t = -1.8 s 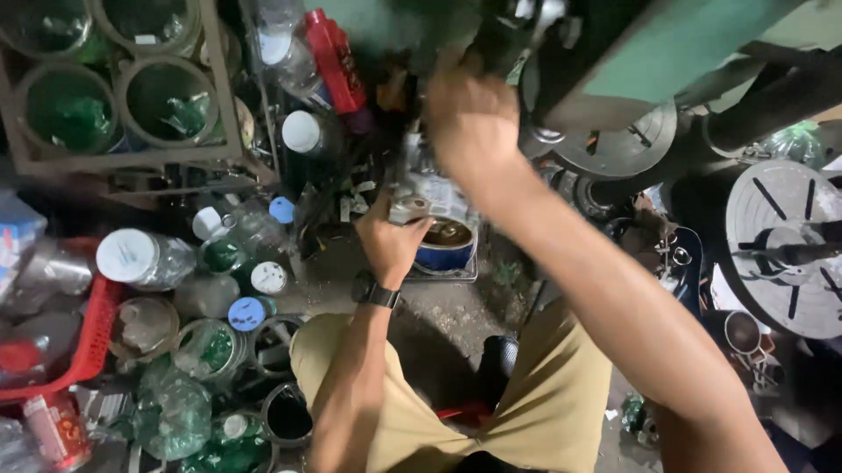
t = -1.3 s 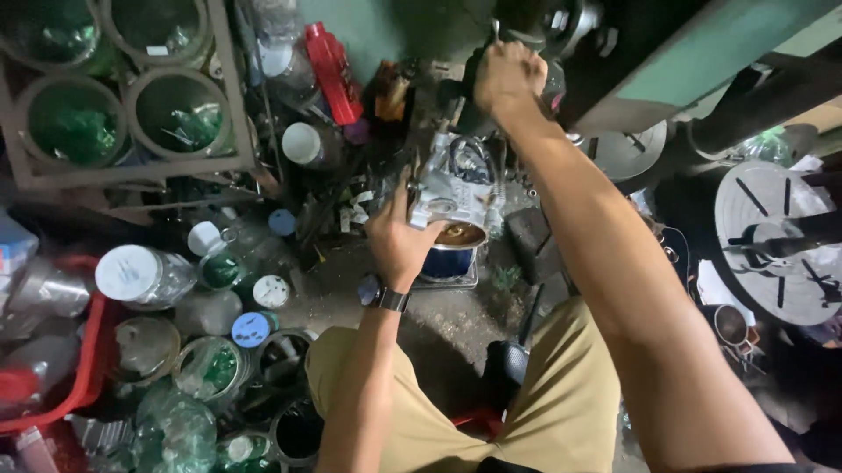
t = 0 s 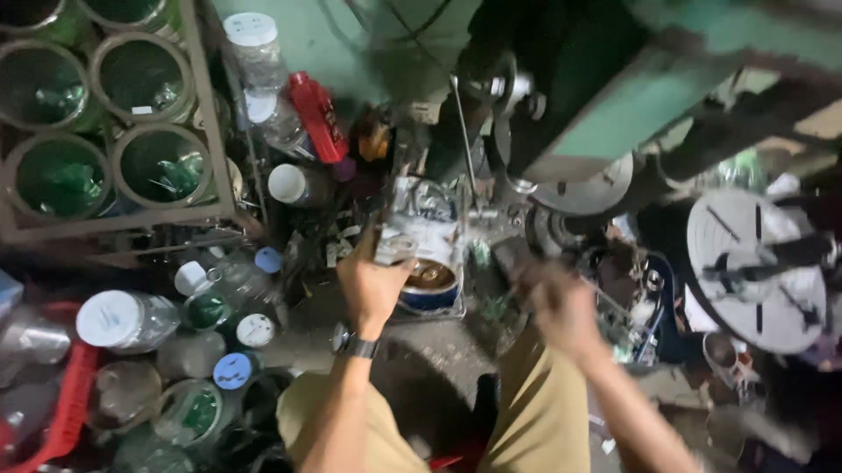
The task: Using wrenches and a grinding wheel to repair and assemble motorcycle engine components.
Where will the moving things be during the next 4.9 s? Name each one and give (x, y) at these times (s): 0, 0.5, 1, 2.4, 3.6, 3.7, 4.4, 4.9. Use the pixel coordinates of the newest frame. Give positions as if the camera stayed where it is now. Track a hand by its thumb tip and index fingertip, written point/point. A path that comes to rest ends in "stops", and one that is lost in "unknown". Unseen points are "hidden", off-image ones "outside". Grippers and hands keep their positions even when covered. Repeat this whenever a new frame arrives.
silver motorcycle cylinder head: (421, 239) (433, 233) (426, 233) (436, 268) (411, 333) (408, 345) (402, 331) (376, 366)
long steel combination wrench: (464, 138) (464, 146) (467, 165) (515, 239) (496, 266) (508, 266) (486, 266) (503, 266)
left hand: (414, 252)/(385, 216) (420, 254)/(391, 218) (417, 253)/(386, 215) (426, 265)/(414, 259) (376, 337)/(385, 327) (371, 343)/(385, 326) (377, 342)/(392, 319) (381, 336)/(395, 321)
right hand: (531, 266)/(513, 257) (452, 146)/(456, 134) (448, 136)/(455, 132) (529, 255)/(528, 245) (507, 286)/(513, 285) (511, 286)/(518, 278) (495, 286)/(495, 269) (509, 290)/(510, 274)

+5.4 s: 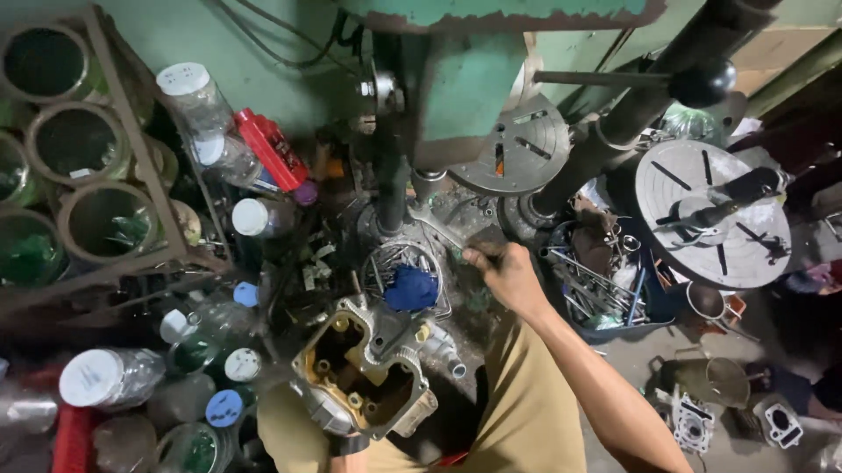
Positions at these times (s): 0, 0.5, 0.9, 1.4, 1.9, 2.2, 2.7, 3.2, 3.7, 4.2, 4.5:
silver motorcycle cylinder head: (368, 371) (383, 383) (391, 335) (411, 381) (415, 371) (417, 368) stops
long steel combination wrench: (454, 242) (450, 242) (459, 237) (435, 261) (440, 273) (476, 269) (418, 254) (387, 264) (406, 273) (407, 276) (420, 278)
adjustable wrench: hidden hidden hidden hidden hidden hidden hidden hidden (604, 299) (448, 260) (513, 263)
left hand: (366, 350)/(373, 340) (370, 322)/(368, 321) (376, 347)/(368, 354) (390, 368)/(390, 371) (392, 361)/(393, 360) (392, 356)/(393, 360) (418, 276)/(423, 272) (397, 292)/(394, 297) (411, 301)/(420, 308) (412, 294)/(422, 305) (417, 298)/(430, 315)
right hand: (466, 259)/(467, 249) (461, 266)/(464, 259) (475, 265)/(474, 259) (459, 300)/(457, 291) (471, 323)/(468, 303) (512, 301)/(509, 283) (501, 321)/(497, 311) (584, 306)/(586, 290) (587, 300)/(593, 283) (470, 265)/(461, 251) (507, 258)/(501, 263)

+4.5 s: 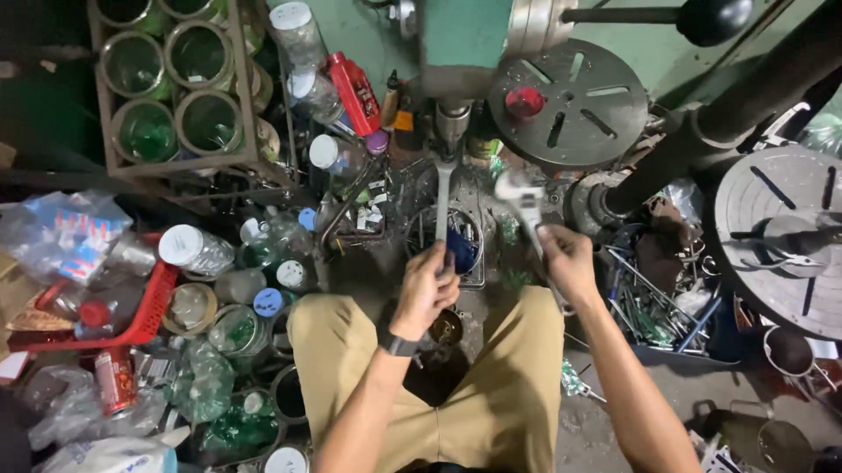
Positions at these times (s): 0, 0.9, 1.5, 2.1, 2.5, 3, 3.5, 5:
silver motorcycle cylinder head: (442, 332) (442, 332) (442, 332) (442, 332) (442, 332) (442, 332) (470, 323) (488, 322)
long steel combination wrench: (441, 226) (430, 221) (412, 228) (456, 303) (540, 265) (624, 124) stops
adjustable wrench: (539, 236) (519, 234) (510, 251) (631, 334) (652, 325) stops
left hand: (437, 246)/(446, 265) (415, 237)/(430, 257) (403, 255)/(412, 277) (450, 321)/(455, 337) (532, 292)/(531, 307) (458, 273)/(451, 271) (475, 324)/(449, 304) (440, 305)/(450, 294)
right hand: (538, 233)/(532, 238) (517, 241)/(515, 229) (497, 264)/(466, 242) (630, 332)/(630, 336) (583, 268)/(582, 262) (630, 136)/(634, 133) (559, 292)/(549, 289) (548, 322)/(524, 290)

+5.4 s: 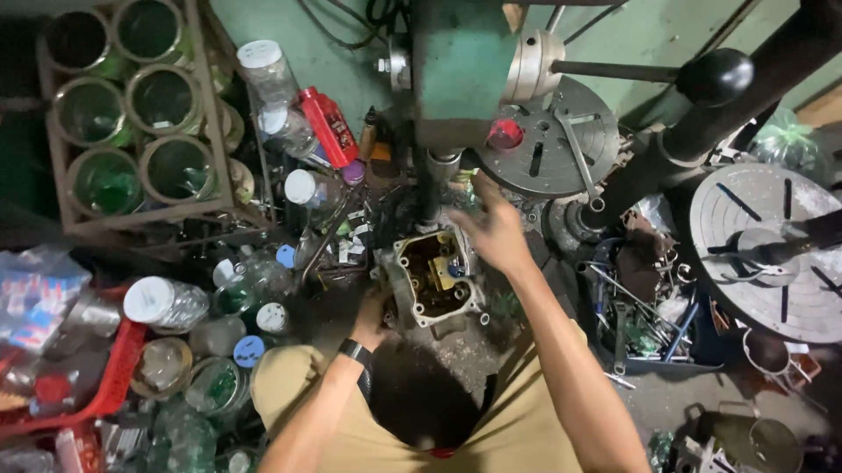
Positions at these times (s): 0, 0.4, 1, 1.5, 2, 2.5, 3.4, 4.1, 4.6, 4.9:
silver motorcycle cylinder head: (434, 279) (442, 261) (441, 257) (442, 254) (441, 256) (437, 246) (438, 246) (440, 243) (455, 242) (452, 242)
long steel combination wrench: (578, 158) (578, 158) (578, 158) (578, 158) (578, 158) (578, 158) (578, 158) (578, 158) (584, 152) (603, 206)
left hand: (391, 287)/(398, 282) (407, 254)/(413, 250) (414, 246)/(423, 241) (414, 247)/(423, 242) (411, 246)/(417, 237) (412, 240)/(418, 229) stops
right hand: (454, 215)/(471, 177) (433, 205)/(440, 192) (439, 204)/(454, 190) (442, 204)/(454, 195) (439, 198)/(457, 170) (434, 203)/(453, 200) (438, 206)/(454, 198) (439, 203)/(457, 196) (588, 183)/(610, 180) (600, 234)/(592, 243)

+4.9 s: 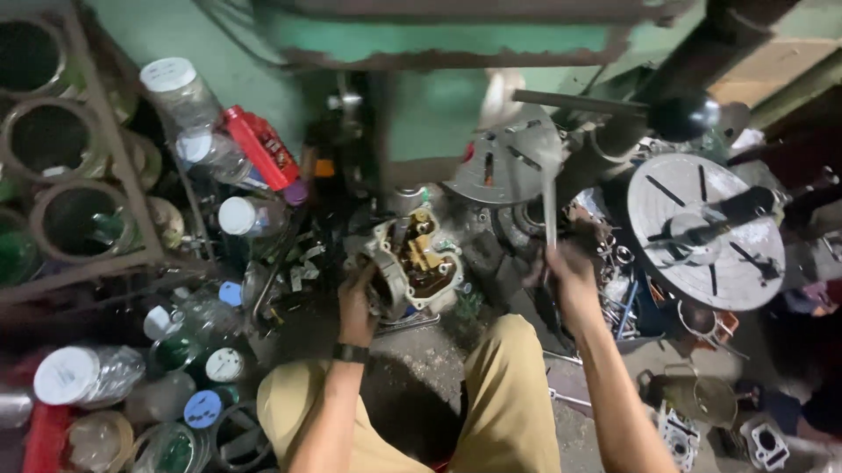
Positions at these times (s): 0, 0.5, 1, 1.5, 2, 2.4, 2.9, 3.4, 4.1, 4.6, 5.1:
silver motorcycle cylinder head: (408, 267) (413, 266) (427, 265) (417, 269) (405, 278) (396, 278) (379, 277) (375, 270) (369, 273) (358, 268) (357, 272)
long steel combination wrench: (550, 217) (294, 303) (348, 189) (357, 216) (482, 238) (483, 244) (286, 177) (315, 149) (422, 285) (455, 252) (498, 315)
left hand: (370, 268)/(374, 261) (330, 323)/(317, 311) (401, 290)/(384, 275) (380, 275)/(371, 280) (370, 278)/(371, 272) (365, 276)/(368, 273) (366, 270)/(366, 279) (360, 268)/(360, 267) (348, 270)/(350, 276) (338, 267)/(339, 271) (339, 269)/(338, 270)
right hand: (550, 244)/(543, 252) (297, 314)/(300, 303) (338, 170)/(325, 159) (356, 206)/(339, 199) (505, 226)/(492, 239) (518, 236)/(504, 244) (295, 192)/(309, 180) (332, 152)/(334, 148) (430, 313)/(423, 297) (481, 260)/(472, 260) (536, 326)/(528, 323)

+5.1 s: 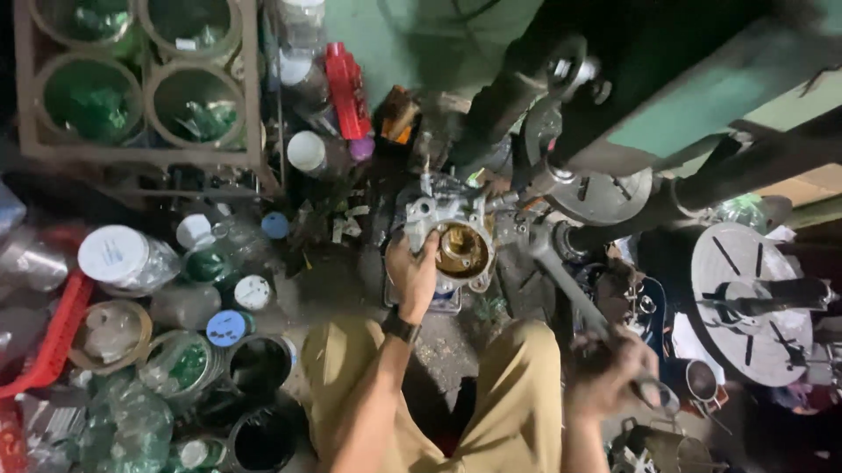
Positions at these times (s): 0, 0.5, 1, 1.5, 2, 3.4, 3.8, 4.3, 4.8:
silver motorcycle cylinder head: (447, 239) (452, 232) (447, 233) (437, 235) (446, 236) (467, 248) (472, 243) (475, 240) (484, 240)
long steel combination wrench: (595, 319) (461, 84) (477, 96) (463, 162) (504, 289) (627, 178) stops
left hand: (434, 230)/(427, 231) (432, 236)/(412, 216) (430, 242)/(413, 221) (425, 238)/(411, 219) (423, 233)/(413, 235) (424, 233)/(425, 228) (429, 232)/(435, 227) (423, 227)/(416, 213) (540, 75)/(535, 73)
right hand: (634, 340)/(620, 335) (473, 75)/(478, 74) (466, 74)/(469, 72) (463, 160)/(468, 150) (494, 328)/(490, 314) (501, 282)/(495, 240) (520, 267)/(520, 227) (513, 265)/(504, 245) (512, 263)/(505, 247)

